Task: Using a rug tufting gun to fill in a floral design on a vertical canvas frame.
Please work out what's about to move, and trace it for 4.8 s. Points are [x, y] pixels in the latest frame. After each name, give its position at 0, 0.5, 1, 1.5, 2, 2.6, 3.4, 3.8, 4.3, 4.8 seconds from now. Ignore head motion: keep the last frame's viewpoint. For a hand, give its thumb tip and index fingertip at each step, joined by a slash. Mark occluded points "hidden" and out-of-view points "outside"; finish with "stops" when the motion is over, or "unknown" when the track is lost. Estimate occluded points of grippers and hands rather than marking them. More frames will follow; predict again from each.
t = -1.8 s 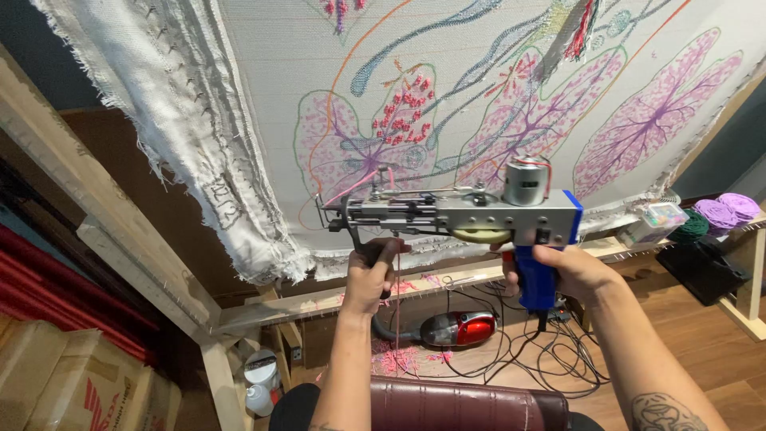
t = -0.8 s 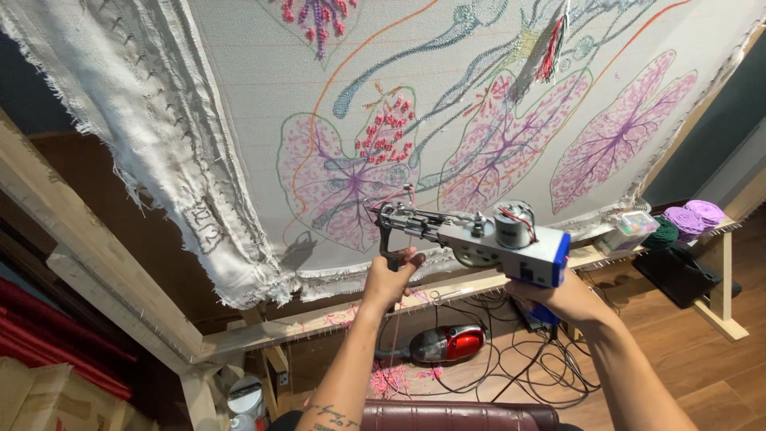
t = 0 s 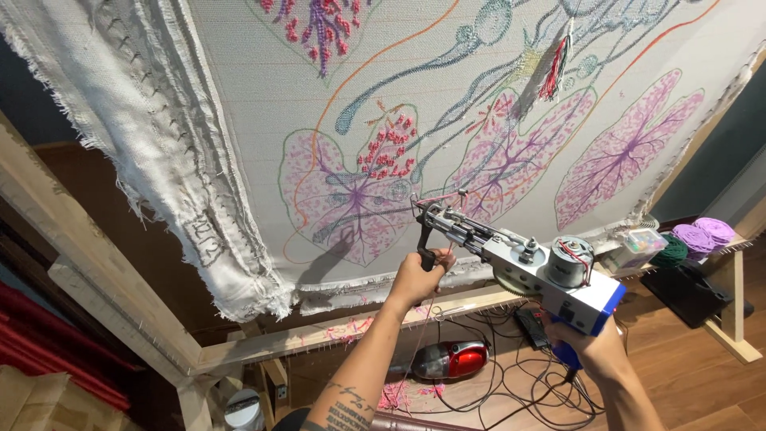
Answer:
silver and blue tufting gun: [524, 266] [528, 262] [510, 258] [476, 261] [462, 258] [471, 261] [457, 251] [439, 239] [424, 232] [415, 232]
left hand: [451, 261]/[450, 261] [453, 255]/[451, 260] [437, 253]/[435, 258] [406, 248]/[400, 267] [393, 248]/[387, 267] [400, 250]/[395, 267] [389, 244]/[383, 263] [380, 233]/[375, 250] [373, 222]/[372, 238] [371, 217]/[369, 232]
right hand: [551, 334]/[550, 311] [545, 327]/[551, 302] [529, 326]/[537, 302] [495, 326]/[514, 295] [482, 324]/[501, 296] [491, 326]/[497, 299] [477, 314]/[481, 285] [448, 295]/[455, 285] [424, 283]/[427, 264] [422, 287]/[423, 276]

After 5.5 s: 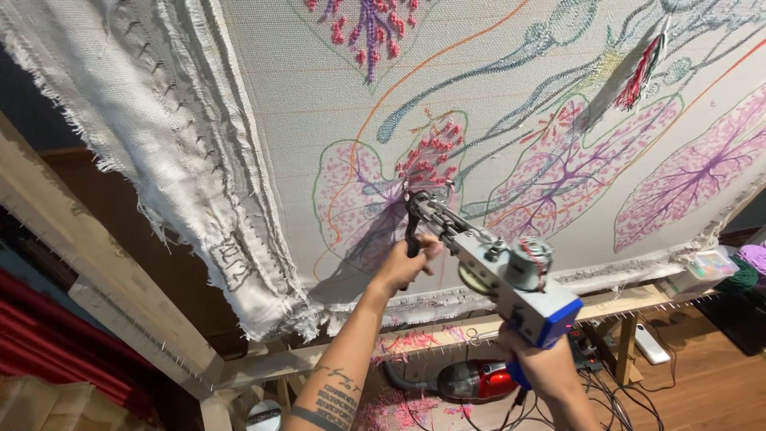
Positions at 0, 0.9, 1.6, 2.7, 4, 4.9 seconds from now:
silver and blue tufting gun: [492, 266] [561, 292] [531, 289] [486, 252] [572, 281] [571, 294]
left hand: [440, 248]/[441, 247] [477, 288]/[476, 290] [470, 288]/[467, 289] [442, 243]/[437, 241] [486, 273]/[480, 275] [477, 276]/[487, 280]
right hand: [503, 339]/[503, 317] [582, 380]/[567, 345] [553, 366]/[545, 337] [492, 316]/[490, 300] [603, 368]/[589, 326] [603, 384]/[572, 342]

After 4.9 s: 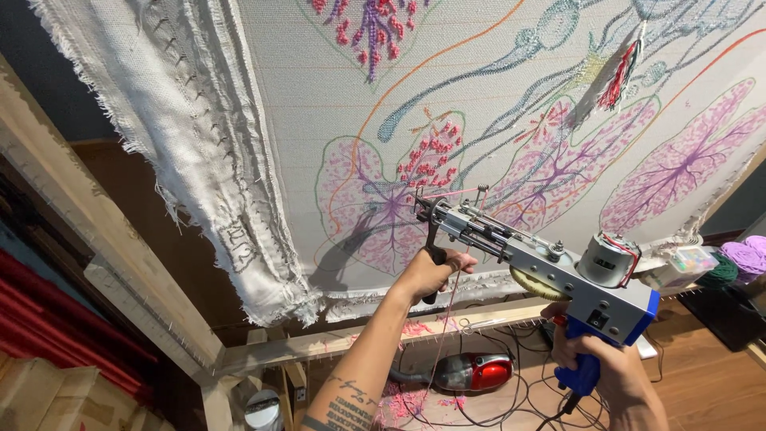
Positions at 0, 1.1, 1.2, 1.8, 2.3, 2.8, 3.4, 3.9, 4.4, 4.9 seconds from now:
silver and blue tufting gun: [548, 269] [540, 264] [538, 262] [530, 261] [505, 242] [481, 237] [492, 234] [545, 252] [568, 248] [547, 254]
left hand: [464, 257]/[474, 261] [466, 256]/[465, 268] [466, 256]/[464, 262] [464, 253]/[462, 260] [458, 243]/[453, 248] [440, 230]/[440, 231] [446, 229]/[445, 230] [472, 253]/[475, 255] [483, 235]/[480, 235] [466, 251]/[462, 244]
right hand: [575, 346]/[549, 312] [566, 339]/[544, 307] [562, 339]/[541, 305] [551, 332]/[533, 310] [521, 310]/[512, 290] [490, 295]/[486, 280] [507, 294]/[502, 269] [574, 327]/[552, 297] [602, 329]/[573, 284] [583, 335]/[572, 310]

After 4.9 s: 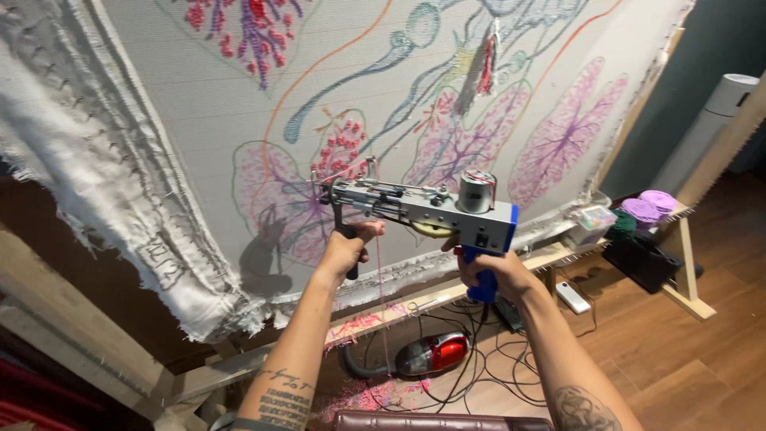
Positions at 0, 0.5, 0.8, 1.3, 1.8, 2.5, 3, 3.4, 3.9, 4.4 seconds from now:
silver and blue tufting gun: [440, 217] [446, 215] [447, 215] [449, 222] [448, 235] [439, 232] [433, 228] [429, 229] [421, 226] [390, 228]
left hand: [381, 229]/[380, 225] [384, 232]/[382, 229] [384, 241]/[382, 239] [382, 256]/[382, 258] [390, 240]/[386, 234] [388, 248]/[386, 246] [387, 245]/[383, 241] [386, 247]/[382, 244] [383, 242]/[378, 239] [365, 230]/[362, 227]
right hand: [470, 272]/[459, 255] [477, 268]/[460, 246] [478, 269]/[458, 245] [479, 272]/[456, 246] [478, 285]/[476, 290] [464, 285]/[455, 273] [458, 283]/[446, 265] [451, 281]/[449, 273] [432, 273]/[435, 274] [398, 269]/[403, 271]

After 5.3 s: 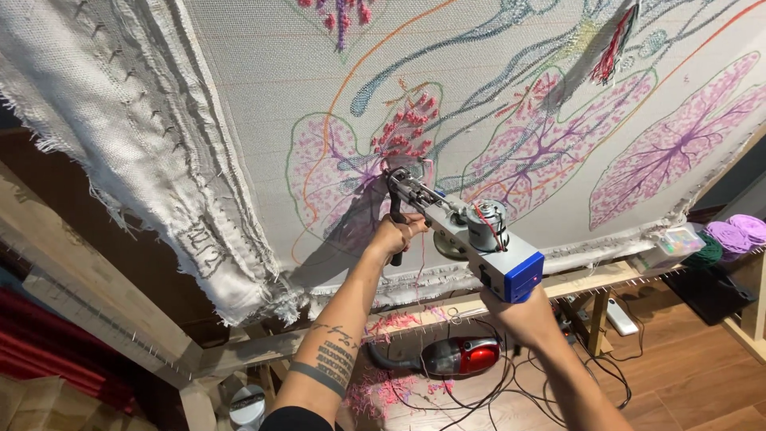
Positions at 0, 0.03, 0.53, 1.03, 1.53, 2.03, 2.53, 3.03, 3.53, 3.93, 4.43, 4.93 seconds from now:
silver and blue tufting gun: [464, 235] [465, 235] [469, 245] [466, 250] [470, 251] [470, 241] [513, 258] [564, 271] [579, 277] [577, 278] [571, 287] [567, 291]
left hand: [425, 224]/[420, 217] [424, 225]/[420, 218] [410, 225]/[413, 225] [420, 230]/[416, 230] [416, 234]/[408, 220] [418, 228]/[417, 228] [457, 244]/[458, 245] [486, 241]/[483, 241] [391, 198]/[382, 187] [390, 192]/[389, 190] [398, 231]/[394, 230] [399, 196]/[392, 195]
right hand: [478, 295]/[486, 304] [482, 294]/[489, 301] [543, 291]/[523, 248] [512, 303]/[500, 263] [468, 322]/[462, 305] [466, 311]/[452, 285] [528, 332]/[516, 307] [575, 358]/[559, 315] [584, 362]/[573, 315] [584, 365]/[576, 328] [579, 372]/[573, 335] [573, 376]/[562, 348]

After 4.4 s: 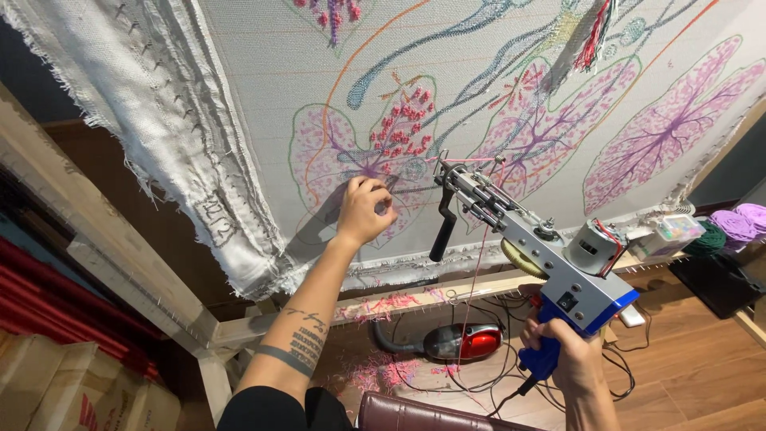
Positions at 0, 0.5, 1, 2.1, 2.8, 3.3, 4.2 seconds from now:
silver and blue tufting gun: [540, 251] [536, 256] [535, 254] [530, 257] [524, 259] [526, 257] [533, 254]
left hand: [390, 208]/[387, 206] [391, 175]/[384, 174] [394, 177]/[391, 177] [395, 175]/[392, 178] [396, 191]/[394, 192] [394, 174]/[391, 176] [442, 242]/[445, 218]
right hand: [545, 327]/[541, 295] [539, 330]/[531, 307] [539, 333]/[527, 298] [536, 337]/[525, 302] [532, 338]/[521, 301] [534, 339]/[517, 299] [554, 333]/[534, 297]

